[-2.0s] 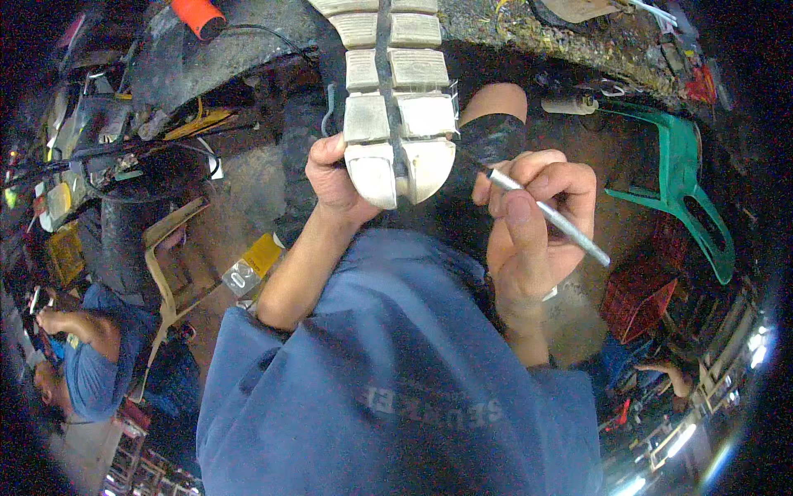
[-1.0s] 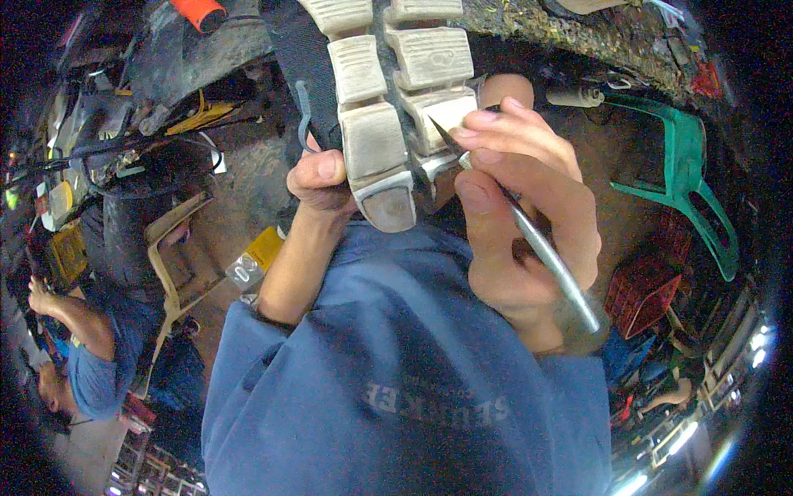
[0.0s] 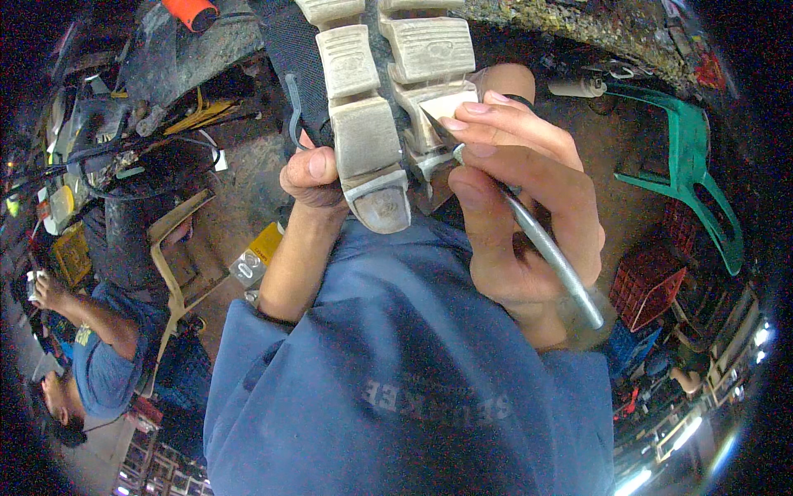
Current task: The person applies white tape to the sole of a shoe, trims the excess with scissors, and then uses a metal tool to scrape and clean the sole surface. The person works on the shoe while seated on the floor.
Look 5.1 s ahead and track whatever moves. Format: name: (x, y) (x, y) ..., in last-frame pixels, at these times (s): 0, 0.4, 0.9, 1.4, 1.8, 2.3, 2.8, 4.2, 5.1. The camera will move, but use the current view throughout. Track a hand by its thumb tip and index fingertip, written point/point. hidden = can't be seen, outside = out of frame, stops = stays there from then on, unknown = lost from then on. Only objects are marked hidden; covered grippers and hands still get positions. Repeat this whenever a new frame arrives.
silver craft knife: (523, 216) (525, 216) (523, 219) (517, 223) (517, 223) (520, 228) (517, 233) (520, 242) (560, 225)

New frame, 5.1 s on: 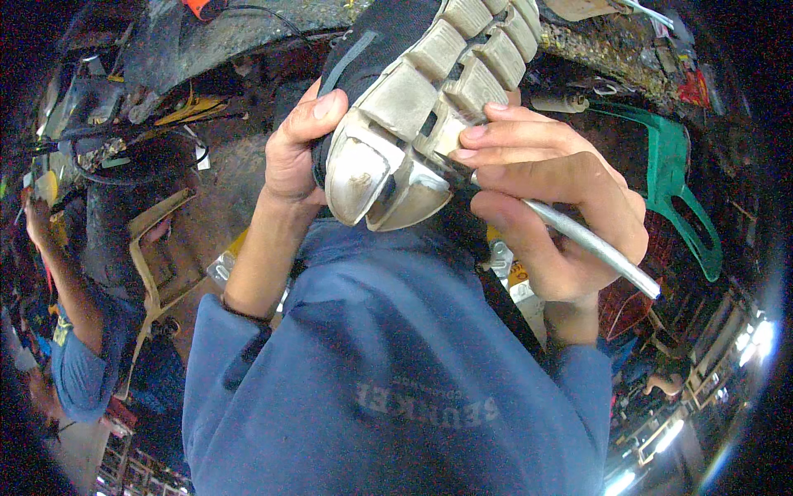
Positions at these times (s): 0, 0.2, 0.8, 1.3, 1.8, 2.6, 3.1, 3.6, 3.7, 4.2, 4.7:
black sneaker with white sole: (434, 84) (434, 84) (436, 87) (437, 87) (433, 94) (435, 95) (440, 100) stops
silver craft knife: (551, 218) (551, 217) (552, 218) (572, 211) (530, 230) (529, 231) (528, 235) (527, 239) (527, 239) (526, 243) (527, 245)
left hand: (286, 114)/(375, 52) (290, 110)/(382, 48) (324, 98)/(396, 58) (295, 100)/(375, 76) (305, 91)/(357, 90) (309, 89)/(365, 89) (310, 96)/(384, 81) (313, 95)/(391, 78) unknown
right hand: (479, 197)/(495, 179) (487, 186)/(499, 176) (490, 185)/(501, 185) (518, 192)/(528, 176) (466, 208)/(489, 191) (460, 208)/(483, 189) (464, 218)/(483, 197) (467, 217)/(484, 205) (469, 218)/(485, 205) (470, 221)/(484, 209) (472, 226)/(487, 214)

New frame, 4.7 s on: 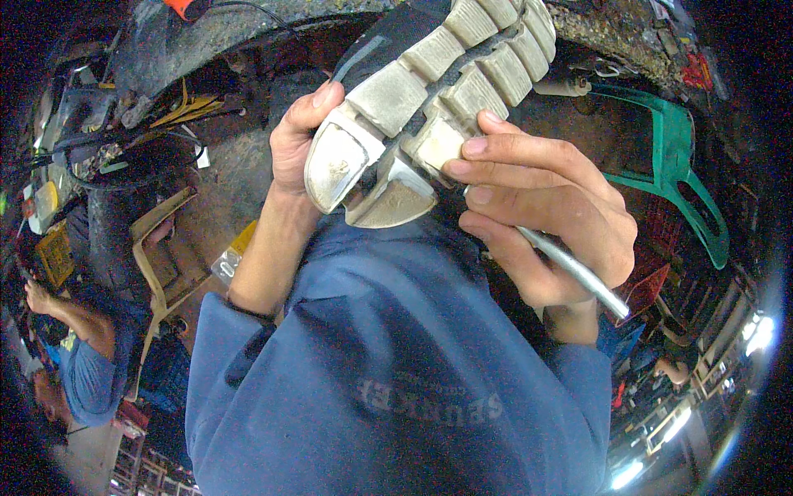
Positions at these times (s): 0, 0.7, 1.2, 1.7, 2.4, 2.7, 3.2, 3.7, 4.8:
black sneaker with white sole: (429, 88) (428, 88) (429, 91) (428, 90) (426, 91) (429, 91) (425, 79) (425, 71) (439, 79)
silver craft knife: (529, 234) (539, 241) (542, 244) (545, 247) (548, 247) (548, 247) (590, 219) (580, 217) (582, 237)
left hand: (294, 87)/(372, 66) (297, 86)/(360, 76) (295, 86)/(372, 63) (289, 86)/(373, 67) (292, 83)/(360, 75) (294, 82)/(353, 79) (290, 82)/(342, 77) (283, 76)/(330, 71) (316, 98)/(381, 47)
right hand: (469, 215)/(484, 201) (475, 219)/(495, 209) (477, 222)/(498, 216) (478, 228)/(499, 218) (475, 229)/(494, 214) (476, 229)/(495, 212) (549, 220)/(542, 178) (472, 200)/(523, 218) (476, 200)/(515, 238)

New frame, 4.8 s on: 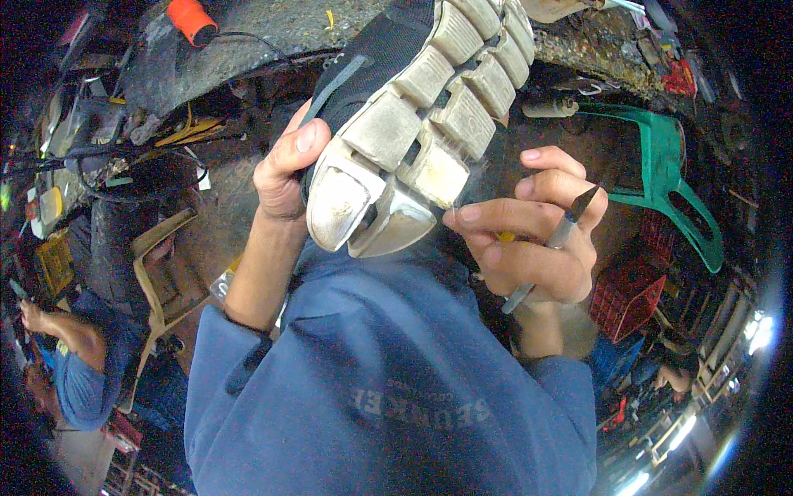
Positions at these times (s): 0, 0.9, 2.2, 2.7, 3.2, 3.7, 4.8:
black sneaker with white sole: (421, 109) (424, 112) (289, 93) (427, 169) (435, 178) (424, 159) (388, 151)
silver craft knife: (554, 246) (547, 248) (524, 151) (581, 78) (525, 50) (506, 8) (461, 205)
left hand: (312, 128)/(371, 80) (303, 138)/(371, 83) (400, 194)/(378, 128) (294, 118)/(307, 102) (397, 85)/(433, 62) (379, 97)/(402, 44) (335, 113)/(339, 41)
right hand: (455, 218)/(490, 250) (447, 233)/(481, 252) (409, 224)/(502, 113) (535, 199)/(555, 76) (533, 187)/(490, 63) (501, 133)/(458, 31) (437, 197)/(454, 153)

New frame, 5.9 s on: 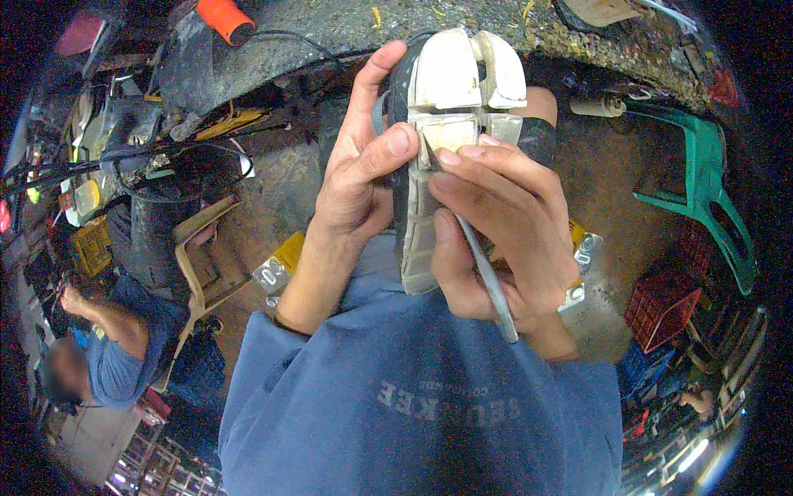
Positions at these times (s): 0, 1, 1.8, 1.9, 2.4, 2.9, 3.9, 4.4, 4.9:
silver craft knife: (472, 241) (464, 248) (456, 259) (458, 260) (461, 262) (461, 263) (475, 272) (480, 275) (506, 269)
left hand: (406, 135)/(394, 46) (394, 129)/(401, 52) (425, 127)/(395, 62) (425, 129)/(399, 65) (431, 130)/(405, 69) (422, 126)/(409, 73) (428, 125)/(411, 71) (439, 128)/(415, 69) (443, 135)/(424, 71)
right hand: (456, 202)/(440, 179) (444, 209)/(437, 181) (436, 211)/(427, 186) (436, 213)/(428, 188) (439, 217)/(430, 189) (440, 222)/(432, 199) (452, 226)/(439, 203) (454, 230)/(438, 209) (479, 241)/(461, 211)

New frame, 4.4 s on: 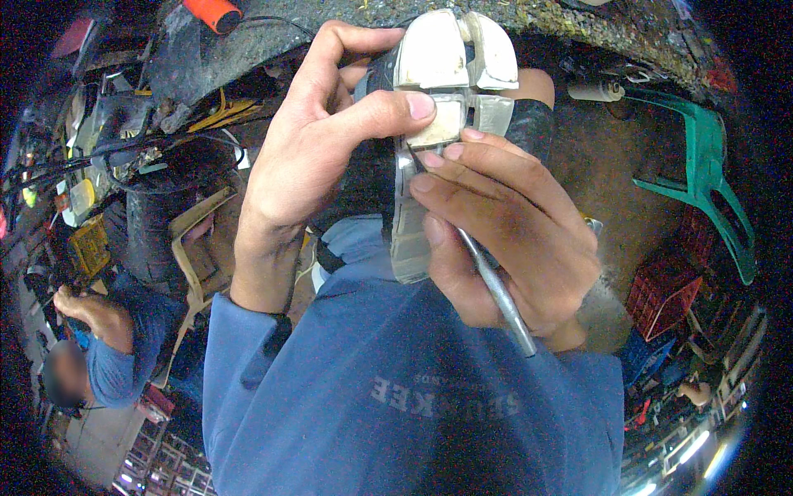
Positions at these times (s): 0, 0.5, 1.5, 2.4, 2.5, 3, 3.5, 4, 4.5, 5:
black sneaker with white sole: (442, 150) (448, 152) (461, 155) (464, 164) (465, 165) (463, 166) stops
silver craft knife: (475, 253) (502, 246) (585, 212) (563, 234) (563, 234) (558, 240) (559, 251) (558, 246) (560, 249) (564, 255)
left hand: (427, 100)/(402, 45) (431, 106)/(411, 47) (442, 181)/(411, 31) (445, 194)/(429, 39) (445, 194)/(429, 39) (452, 195)/(428, 39) (454, 179)/(421, 43) (449, 169)/(418, 42) (449, 172)/(419, 45) (450, 178)/(419, 46)
right hand: (446, 207)/(427, 182) (473, 218)/(451, 183) (503, 223)/(541, 176) (498, 208)/(505, 201) (497, 206)/(504, 200) (495, 210)/(499, 201) (498, 208)/(499, 206) (495, 211)/(499, 205) (505, 209)/(499, 205) (517, 213)/(510, 207)

